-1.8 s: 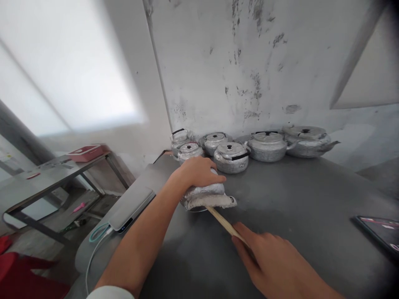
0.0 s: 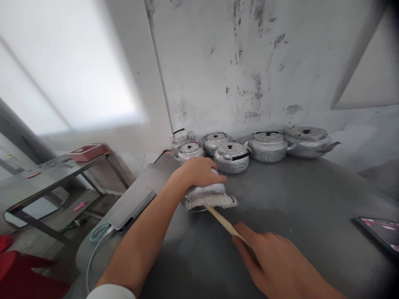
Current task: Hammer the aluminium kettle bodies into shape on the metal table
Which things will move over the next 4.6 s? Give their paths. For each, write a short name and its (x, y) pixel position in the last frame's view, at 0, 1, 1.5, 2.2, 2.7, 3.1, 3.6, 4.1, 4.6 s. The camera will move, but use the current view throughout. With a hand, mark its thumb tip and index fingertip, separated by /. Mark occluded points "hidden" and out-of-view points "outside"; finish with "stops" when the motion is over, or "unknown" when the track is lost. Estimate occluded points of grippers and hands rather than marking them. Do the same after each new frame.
lidless aluminium kettle: (206, 192) (206, 191) (206, 191) (206, 191) (198, 187) (196, 181) (193, 173) (203, 177) (195, 177)
wooden-handled hammer: (232, 229) (234, 228) (232, 229) (235, 230) (235, 224) (241, 206) (269, 168) (265, 169) (261, 173)
right hand: (238, 235)/(237, 247) (239, 234)/(239, 248) (237, 235)/(239, 251) (236, 234)/(240, 251) (239, 229)/(245, 245) (252, 215)/(269, 230) (273, 180)/(295, 196) (269, 183)/(295, 199) (265, 185)/(281, 197)

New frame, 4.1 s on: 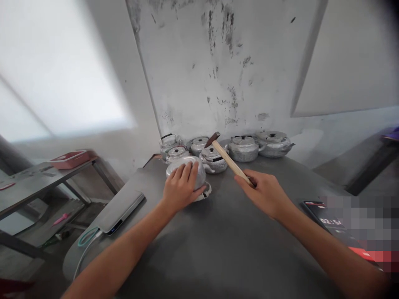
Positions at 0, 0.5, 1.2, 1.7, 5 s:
lidless aluminium kettle: (186, 177) (180, 177) (175, 179) (176, 179) (189, 184)
wooden-handled hammer: (234, 167) (234, 171) (230, 183) (230, 199) (218, 215)
left hand: (205, 188)/(201, 166) (178, 164)/(173, 160) (178, 168)/(170, 161) (183, 176)/(174, 159) (175, 170)/(180, 173)
right hand: (237, 178)/(254, 189) (235, 180)/(247, 189) (230, 188)/(243, 193) (231, 202)/(244, 206) (203, 208)/(198, 188)

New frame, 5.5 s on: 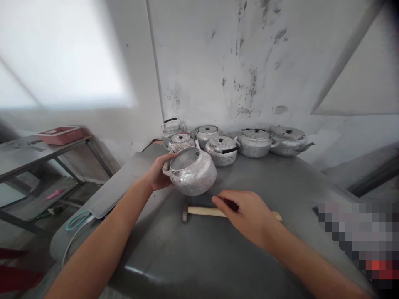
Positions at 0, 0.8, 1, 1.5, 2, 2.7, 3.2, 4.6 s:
lidless aluminium kettle: (193, 172) (182, 159) (178, 156) (188, 167) (192, 166) (199, 170) (207, 170) (206, 171)
wooden-handled hammer: (229, 213) (232, 207) (227, 196) (234, 196) (233, 209) (232, 210) (231, 217) (225, 215)
left hand: (179, 154)/(183, 164) (169, 148)/(171, 155) (166, 147)/(169, 152) (190, 164)/(179, 141) (203, 180)/(193, 145) (206, 169)/(208, 154) (223, 166)/(221, 159) (219, 157)/(218, 156)
right hand: (214, 199)/(222, 212) (222, 208)/(222, 210) (223, 194)/(221, 200) (224, 193)/(230, 205) (221, 199)/(226, 213) (219, 200)/(222, 211) (215, 202)/(215, 212) (214, 200)/(209, 206)

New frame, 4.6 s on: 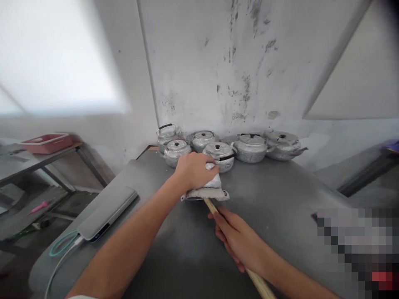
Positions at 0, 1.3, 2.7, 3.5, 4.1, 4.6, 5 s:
right hand: (214, 213)/(208, 218) (215, 209)/(207, 214) (210, 222)/(204, 213) (213, 216)/(205, 210) (212, 223)/(207, 213) (211, 222)/(206, 221) (211, 219)/(207, 222)

